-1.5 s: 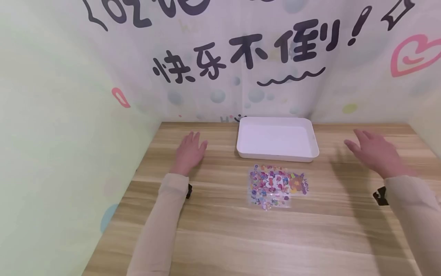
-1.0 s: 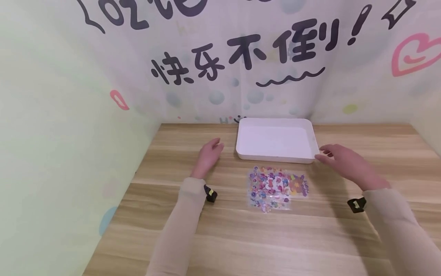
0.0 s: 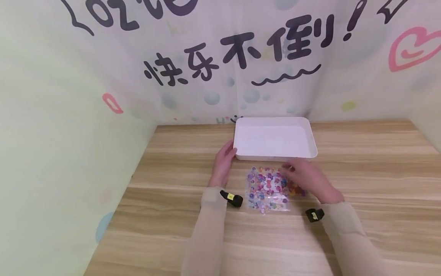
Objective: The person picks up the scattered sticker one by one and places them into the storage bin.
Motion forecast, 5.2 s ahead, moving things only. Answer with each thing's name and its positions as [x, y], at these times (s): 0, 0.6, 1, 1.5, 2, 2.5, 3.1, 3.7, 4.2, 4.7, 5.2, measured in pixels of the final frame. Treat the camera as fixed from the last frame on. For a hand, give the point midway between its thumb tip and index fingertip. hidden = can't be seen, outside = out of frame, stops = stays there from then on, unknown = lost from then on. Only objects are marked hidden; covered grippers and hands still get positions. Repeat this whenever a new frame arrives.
small clear sheet of tiny colorful stickers: [265, 185] [265, 185] [265, 183] [264, 180] [265, 181] [264, 179] [264, 176] [262, 160] [261, 145] [259, 137] [258, 129]
right hand: [280, 171] [274, 176] [275, 175] [275, 173] [279, 172] [279, 172] [284, 168] [284, 158] [283, 150] [278, 143] [274, 135]

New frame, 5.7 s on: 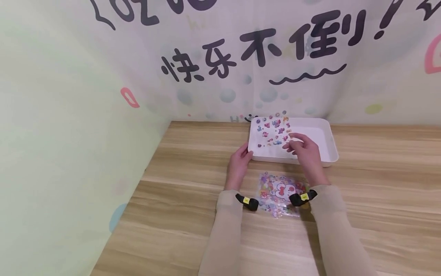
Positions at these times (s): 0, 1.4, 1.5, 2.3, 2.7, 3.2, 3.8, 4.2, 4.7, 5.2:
small clear sheet of tiny colorful stickers: [273, 130] [269, 134] [269, 135] [267, 137] stops
right hand: [290, 137] [282, 141] [281, 141] [280, 149] [281, 146] [282, 146] [281, 152] [282, 147] [283, 136] [290, 140]

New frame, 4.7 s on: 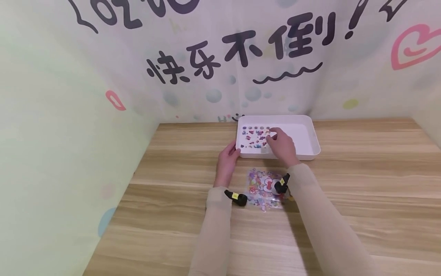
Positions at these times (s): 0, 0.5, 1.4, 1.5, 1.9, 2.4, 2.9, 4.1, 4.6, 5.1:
right hand: [268, 133] [274, 137] [285, 158] [286, 160] [290, 166] [295, 175] [295, 181] [295, 183] [297, 180] [298, 179]

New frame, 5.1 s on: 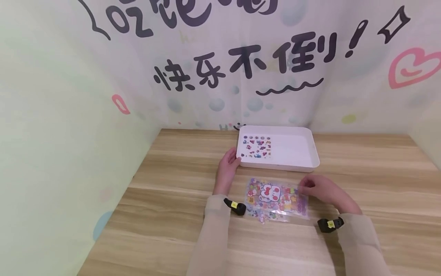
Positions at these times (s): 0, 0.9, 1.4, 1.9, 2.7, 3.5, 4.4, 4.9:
long clear sticker sheet with white bunny: [275, 194] [278, 190] [279, 186] [280, 186] [284, 186] [284, 174] [280, 162] [277, 155]
right hand: [297, 188] [300, 183] [303, 181] [305, 180] [306, 176] [309, 169] [307, 159] [305, 152]

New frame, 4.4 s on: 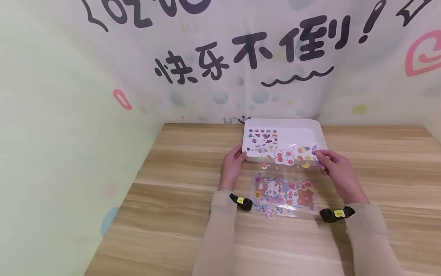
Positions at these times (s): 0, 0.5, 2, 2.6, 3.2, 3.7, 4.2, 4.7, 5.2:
long clear sticker sheet with white bunny: [287, 157] [284, 150] [276, 133] [275, 136] [273, 139] [273, 141] stops
right hand: [316, 154] [313, 147] [302, 131] [300, 132] [296, 135] [295, 136] [293, 139] [293, 141] [293, 143]

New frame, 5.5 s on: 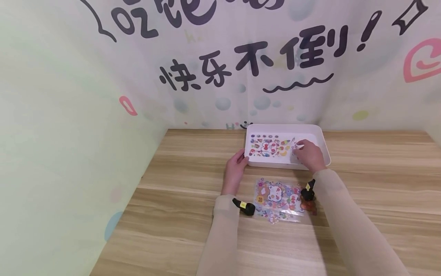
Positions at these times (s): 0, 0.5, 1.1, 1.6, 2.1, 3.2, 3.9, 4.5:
right hand: [295, 148] [295, 151] [296, 152] [295, 149] [291, 146] [293, 155] [299, 168] [295, 179]

